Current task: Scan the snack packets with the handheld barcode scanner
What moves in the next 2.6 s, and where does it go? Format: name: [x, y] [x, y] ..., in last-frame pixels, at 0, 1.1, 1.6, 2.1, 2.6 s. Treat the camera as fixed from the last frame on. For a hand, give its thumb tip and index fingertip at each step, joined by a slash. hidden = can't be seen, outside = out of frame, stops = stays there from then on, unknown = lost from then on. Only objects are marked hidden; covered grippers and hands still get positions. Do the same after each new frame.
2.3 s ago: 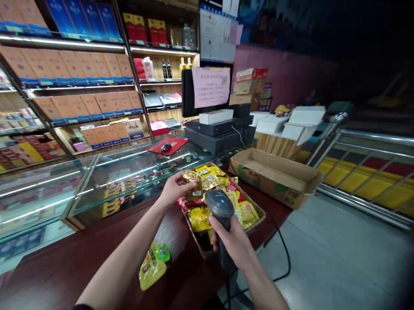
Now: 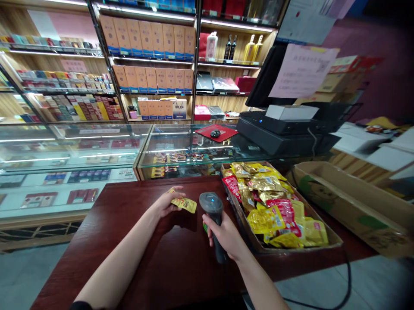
handheld barcode scanner: [213, 217] [214, 222] [209, 226] stops
yellow snack packet: [185, 204] [184, 188] stops
left hand: [183, 194]/[183, 189] [185, 185]/[185, 182] stops
right hand: [204, 215]/[207, 217] [205, 223]/[208, 224] [199, 227]/[203, 229] stops

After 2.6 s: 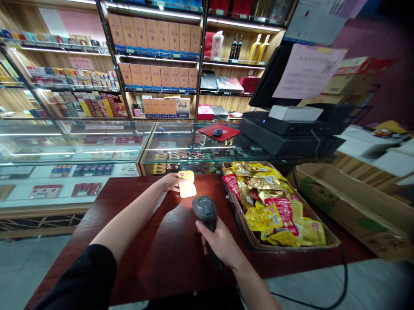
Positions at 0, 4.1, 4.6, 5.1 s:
handheld barcode scanner: [207, 220] hidden hidden [108, 219]
shallow cardboard snack tray: [278, 209] hidden [211, 213] [214, 182]
pile of yellow and red snack packets: [272, 204] hidden [207, 205] [208, 160]
right hand: [198, 222]/[201, 225] [241, 172]/[233, 165] [273, 190]/[247, 194] [273, 180]/[267, 166]

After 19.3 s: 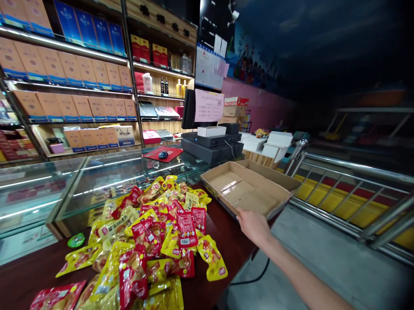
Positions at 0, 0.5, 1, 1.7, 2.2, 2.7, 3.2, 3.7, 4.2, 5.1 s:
handheld barcode scanner: hidden hidden outside outside outside [164, 250] [175, 248] [168, 239] [171, 219] [159, 211]
shallow cardboard snack tray: [245, 191] [229, 198] [237, 200] stops
red snack packet: hidden hidden hidden hidden hidden hidden hidden hidden [129, 217] [134, 205]
right hand: [240, 216]/[239, 212] [222, 231]/[222, 230] [200, 222]/[203, 206] unknown

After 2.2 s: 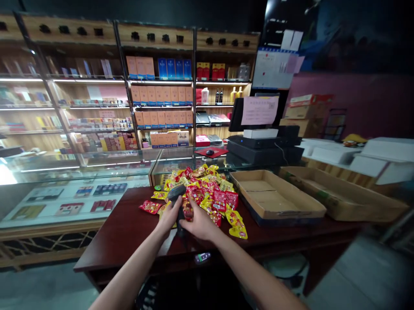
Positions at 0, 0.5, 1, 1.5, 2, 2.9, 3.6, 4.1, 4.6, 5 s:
handheld barcode scanner: [178, 203] [204, 193] [210, 199] [207, 192] [210, 183] [204, 175] [202, 191] [200, 195] [200, 194] [217, 179]
red snack packet: hidden hidden hidden hidden [186, 177] [190, 171] [194, 172] [194, 176] stops
left hand: [182, 197]/[186, 203] [182, 196]/[179, 204] [188, 206]/[180, 201] [185, 179]/[184, 181] [191, 179]/[190, 181] [195, 174]/[195, 175] [196, 174]/[193, 174] [195, 177]/[192, 178] stops
right hand: [182, 221]/[186, 200] [200, 197]/[201, 195] [207, 203]/[207, 199] [204, 195]/[204, 190] [204, 182]/[205, 180] [200, 174]/[199, 170] [197, 191]/[198, 189] [195, 195]/[197, 192] [195, 195]/[197, 193] [214, 175]/[211, 174]

